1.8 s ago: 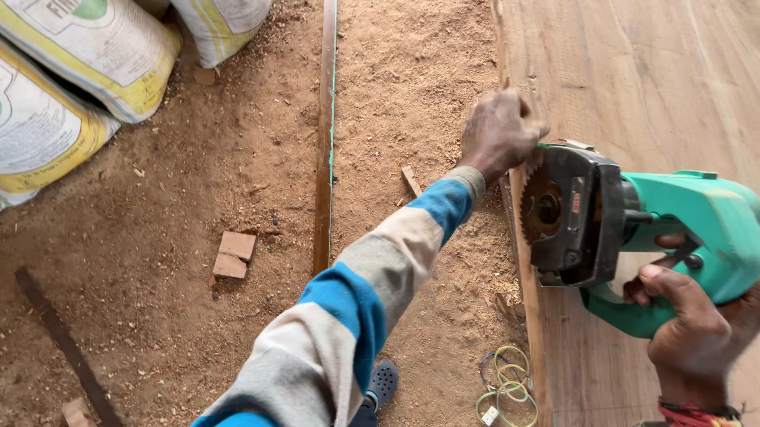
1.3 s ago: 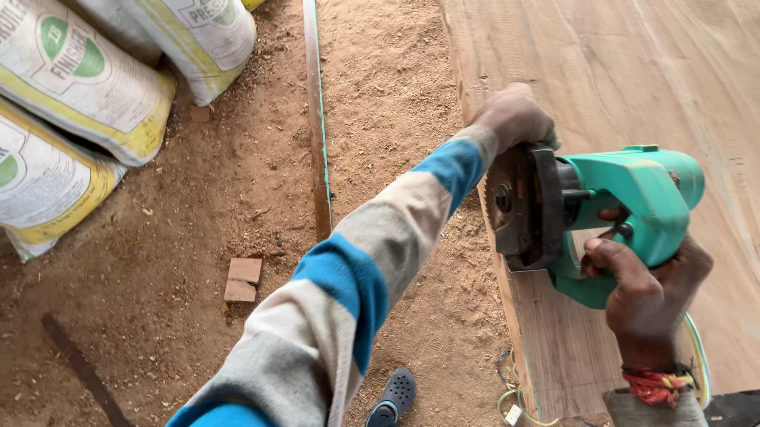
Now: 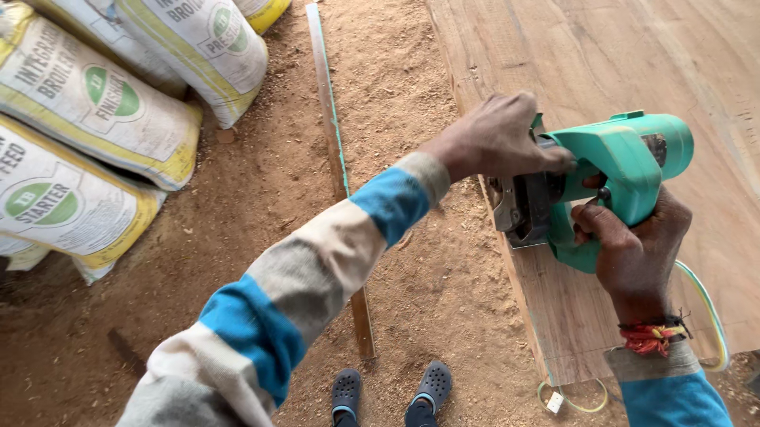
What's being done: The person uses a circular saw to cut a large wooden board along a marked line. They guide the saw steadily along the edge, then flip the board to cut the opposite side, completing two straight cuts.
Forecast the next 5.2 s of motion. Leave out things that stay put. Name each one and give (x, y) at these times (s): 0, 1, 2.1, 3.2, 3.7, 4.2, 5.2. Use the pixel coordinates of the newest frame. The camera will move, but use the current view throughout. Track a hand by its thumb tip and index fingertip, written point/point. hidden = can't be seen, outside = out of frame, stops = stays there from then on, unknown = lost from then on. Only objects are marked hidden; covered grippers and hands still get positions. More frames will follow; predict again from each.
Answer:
green and black circular saw: (588, 184) (617, 176) (606, 183) (688, 325) (668, 342) (683, 331) (658, 312)
left hand: (572, 165)/(522, 144) (592, 181)/(547, 123) (516, 300)/(519, 310) (528, 231)/(523, 245) (513, 267)/(509, 271) (520, 254)/(514, 253) (515, 230)/(509, 241)
right hand: (590, 204)/(589, 187) (600, 205)/(605, 190) (638, 160)/(621, 155) (721, 339)/(719, 336) (679, 367)/(675, 375) (699, 352)/(699, 361) (679, 318)/(675, 326)

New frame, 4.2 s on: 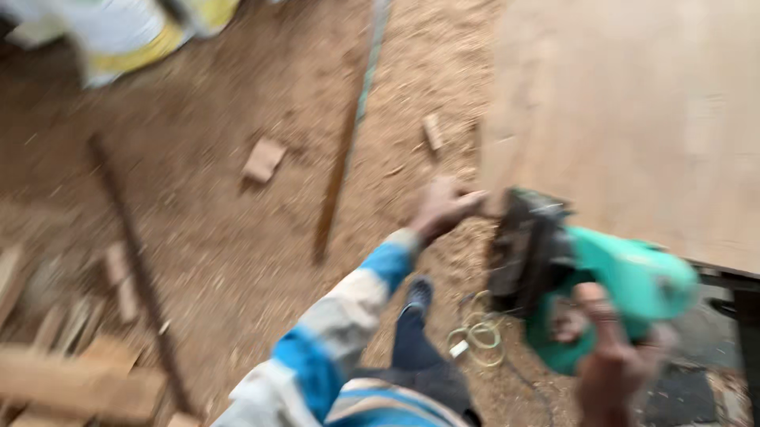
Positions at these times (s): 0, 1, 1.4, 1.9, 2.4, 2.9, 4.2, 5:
green and black circular saw: (584, 275) (572, 247) (571, 244) (577, 241) (575, 244) (577, 252) hidden (589, 271)
left hand: (485, 195)/(480, 199) (491, 177)/(482, 190) (490, 178)/(480, 189) (490, 178)/(481, 188) (487, 178)/(478, 189) (491, 183)/(481, 195) (531, 367)/(529, 221) (503, 173)/(508, 122)
right hand: (588, 294)/(585, 304) (586, 254)/(579, 263) (584, 255)/(577, 264) (586, 252)/(583, 258) (581, 251)/(578, 255) (587, 263)/(583, 267) (639, 308)/(636, 306) (603, 284)/(602, 284)

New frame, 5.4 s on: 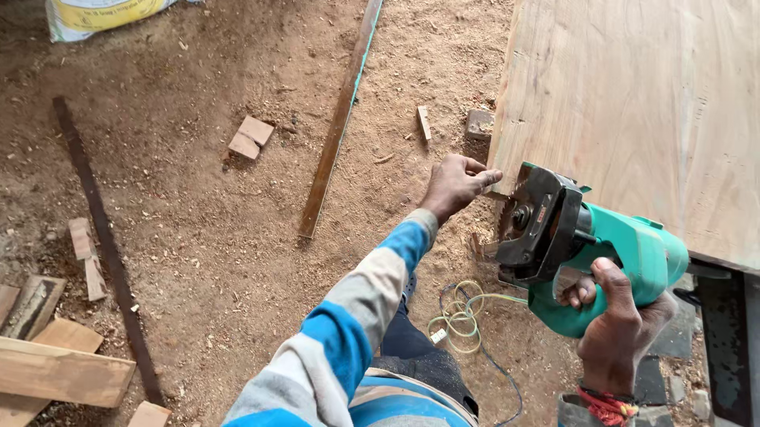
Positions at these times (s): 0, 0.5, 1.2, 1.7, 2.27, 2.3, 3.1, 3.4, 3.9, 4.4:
green and black circular saw: (588, 247) (586, 240) (583, 238) (583, 236) (582, 231) (582, 231) (581, 221) (581, 219) (583, 214) (581, 207)
right hand: (604, 261)/(605, 257) (607, 260)/(607, 257) (603, 258)/(608, 268) (606, 256)/(615, 258) (606, 252)/(610, 267) (607, 252)/(613, 265) (602, 242)/(604, 255) (605, 238)/(607, 252) (608, 235)/(615, 244) (605, 224)/(605, 234)

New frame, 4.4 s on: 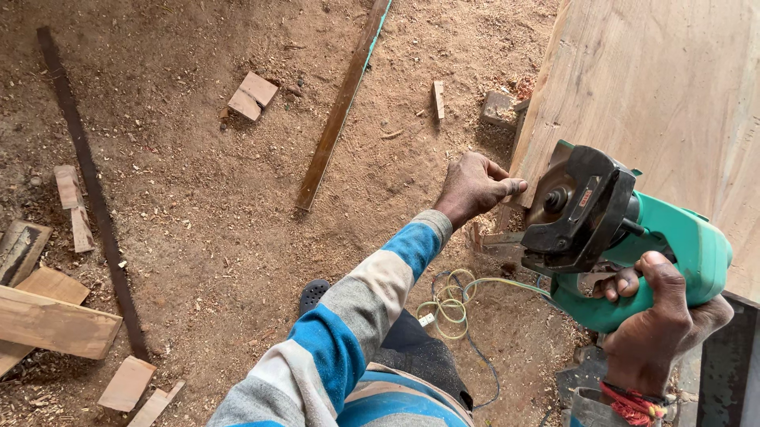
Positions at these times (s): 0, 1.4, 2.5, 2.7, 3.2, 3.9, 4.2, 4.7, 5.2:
green and black circular saw: (625, 234) (626, 220) (634, 199) (635, 196) (638, 187) (642, 177) stops
right hand: (651, 259)/(647, 268) (657, 243)/(663, 244) (668, 223)/(706, 228) (671, 221)/(699, 225) (672, 205)/(688, 214) (673, 196)/(679, 205) (674, 194)/(707, 202) (671, 189)/(704, 200) (679, 180)/(712, 193)

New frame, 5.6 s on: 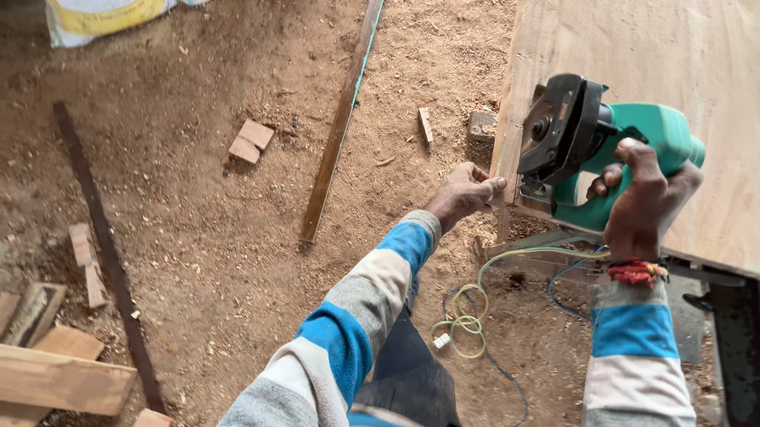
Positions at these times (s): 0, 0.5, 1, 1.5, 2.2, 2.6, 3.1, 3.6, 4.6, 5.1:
green and black circular saw: (606, 148) (630, 139) (634, 112) (631, 115) (640, 159) (624, 160) (617, 154) (614, 150) (620, 139) (620, 128)
left hand: (505, 180)/(491, 184) (487, 193)/(492, 186) (500, 163)/(502, 162) (524, 167)/(522, 166) (518, 190)/(519, 181) (513, 178)/(516, 166) (509, 183)/(510, 170) (508, 186)/(508, 172) (511, 189)/(509, 175) (510, 193)/(508, 177)
right hand: (632, 139)/(631, 150) (653, 123)/(645, 137) (719, 75)/(709, 86) (711, 76)/(698, 86) (680, 149)/(665, 162) (660, 159)/(650, 173) (643, 155)/(632, 174) (644, 157)/(636, 170) (653, 145)/(649, 159) (646, 130)/(641, 145)

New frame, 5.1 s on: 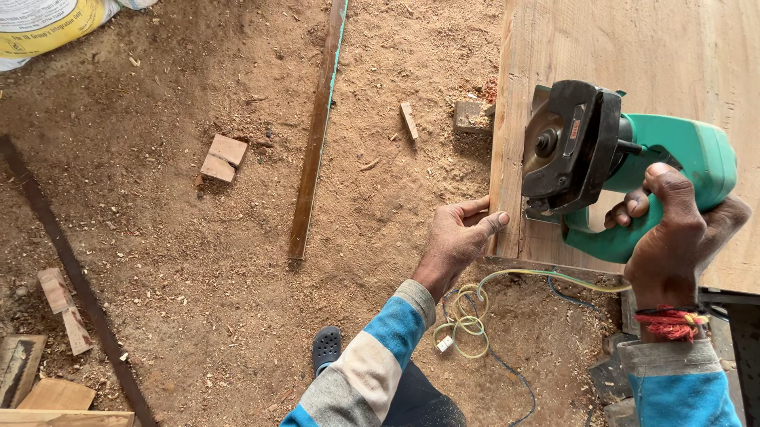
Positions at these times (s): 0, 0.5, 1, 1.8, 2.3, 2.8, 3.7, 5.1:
green and black circular saw: (625, 165) (624, 156) (624, 149) (626, 139) (628, 138) (628, 137) (630, 131) (634, 103)
left hand: (505, 220)/(500, 198) (504, 224)/(498, 201) (504, 226)/(498, 203) (503, 232)/(498, 209) (505, 234)/(502, 221) (518, 204)/(510, 192) (518, 214)/(508, 199) (518, 218)/(509, 203)
right hand: (654, 168)/(648, 183) (654, 163)/(647, 182) (656, 157)/(651, 171) (655, 144)/(648, 162) (661, 137)/(652, 154) (659, 142)/(649, 159) (659, 130)/(650, 143) (669, 102)/(669, 114)

